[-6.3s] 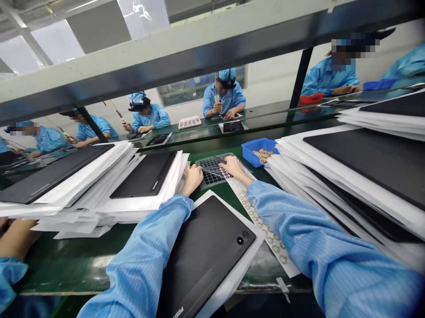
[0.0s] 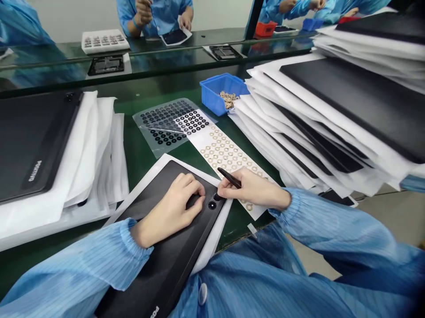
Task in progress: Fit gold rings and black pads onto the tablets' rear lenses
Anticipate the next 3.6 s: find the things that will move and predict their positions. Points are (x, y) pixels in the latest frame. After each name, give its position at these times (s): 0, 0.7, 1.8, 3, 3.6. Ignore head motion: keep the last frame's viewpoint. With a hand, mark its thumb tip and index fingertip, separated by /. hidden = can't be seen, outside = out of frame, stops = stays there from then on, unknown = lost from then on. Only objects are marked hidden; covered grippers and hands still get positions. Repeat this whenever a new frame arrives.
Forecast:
black tweezers: (229, 178) (228, 189) (236, 168) (166, 132) (151, 137)
black tablet on white foam sheet: (163, 238) (161, 240) (165, 224) (157, 250) (158, 252)
left hand: (202, 196)/(203, 201) (202, 196)/(203, 200) (200, 208)/(221, 199) (204, 209)/(205, 212) (204, 209)/(205, 212)
right hand: (220, 195)/(219, 196) (222, 195)/(233, 199) (221, 179)/(223, 180) (154, 142)/(159, 143) (150, 147)/(157, 150)

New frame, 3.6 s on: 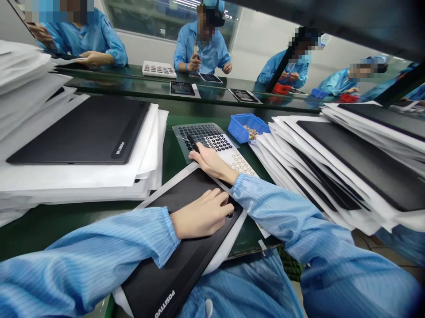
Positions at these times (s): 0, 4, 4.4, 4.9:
black tweezers: (193, 145) outside (424, 221) (401, 237)
black tablet on white foam sheet: (181, 240) (203, 140) stops
black tablet on white foam sheet: (365, 162) (365, 162) (381, 163) (399, 168)
right hand: (190, 152)/(193, 156) (414, 239)/outside (406, 214)/(415, 199) (414, 218)/(384, 205)

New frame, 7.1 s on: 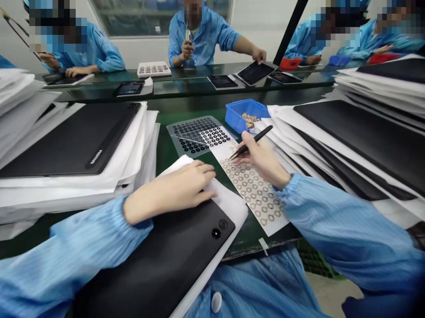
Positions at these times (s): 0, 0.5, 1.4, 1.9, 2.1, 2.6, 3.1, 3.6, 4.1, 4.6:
black tweezers: (252, 141) (242, 147) (251, 196) (251, 196) (251, 196) (260, 202) (271, 212) (261, 218) (271, 77) (214, 125)
black tablet on white foam sheet: (156, 256) (160, 242) (164, 246) (162, 248) (162, 249) (162, 247) (163, 248) (161, 249) (151, 256) (165, 235)
gold ring: hidden hidden (226, 222) (226, 222) (225, 222) (226, 222) (226, 222) (225, 222) (241, 105) hidden
left hand: (216, 195)/(214, 185) (220, 180)/(222, 168) (203, 234)/(219, 235) (204, 232)/(221, 235) (202, 234)/(220, 236) (206, 236)/(225, 227) (212, 238)/(227, 226) (210, 229)/(217, 223) (209, 225)/(214, 223) (179, 159)/(180, 156)
right hand: (243, 131)/(238, 150) (230, 146)/(234, 152) (238, 193)/(240, 201) (238, 195)/(241, 204) (237, 197)/(241, 205) (236, 206)/(241, 210) (242, 218)/(245, 213) (240, 222)/(244, 222) (254, 86)/(253, 85) (213, 126)/(213, 129)

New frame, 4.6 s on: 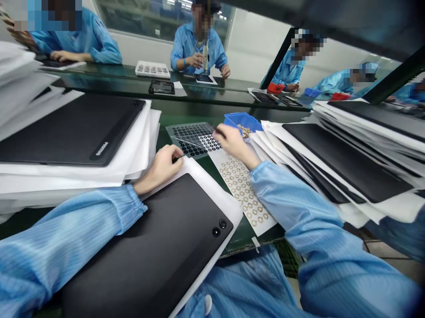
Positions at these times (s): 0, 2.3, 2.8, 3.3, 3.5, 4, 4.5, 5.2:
black tweezers: (216, 131) (189, 136) (193, 141) (194, 144) (194, 145) (195, 145) (206, 130) (240, 204)
right hand: (215, 132)/(215, 135) (187, 140)/(190, 142) (188, 143)/(190, 149) (189, 147)/(190, 151) (189, 148)/(190, 151) (191, 149)/(192, 154) (198, 140)/(198, 146) (227, 218)/(229, 222)

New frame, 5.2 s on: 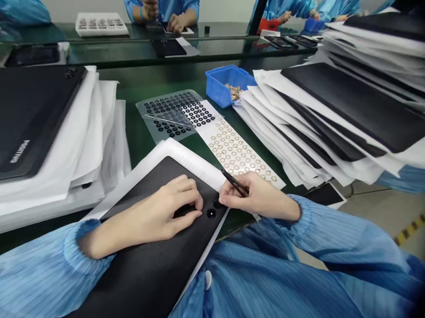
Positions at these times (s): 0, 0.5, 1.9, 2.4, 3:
black tweezers: (234, 183) (229, 188) (245, 173) (244, 138) (170, 117)
black tablet on white foam sheet: (153, 243) (156, 241) (160, 236) (160, 237) (156, 245)
left hand: (198, 210)/(201, 215) (198, 209)/(200, 214) (193, 213)/(221, 207) (198, 210)/(193, 218) (199, 212)/(191, 217)
right hand: (221, 201)/(224, 205) (222, 201)/(230, 205) (222, 191)/(225, 188) (219, 154)/(224, 157) (157, 129)/(161, 129)

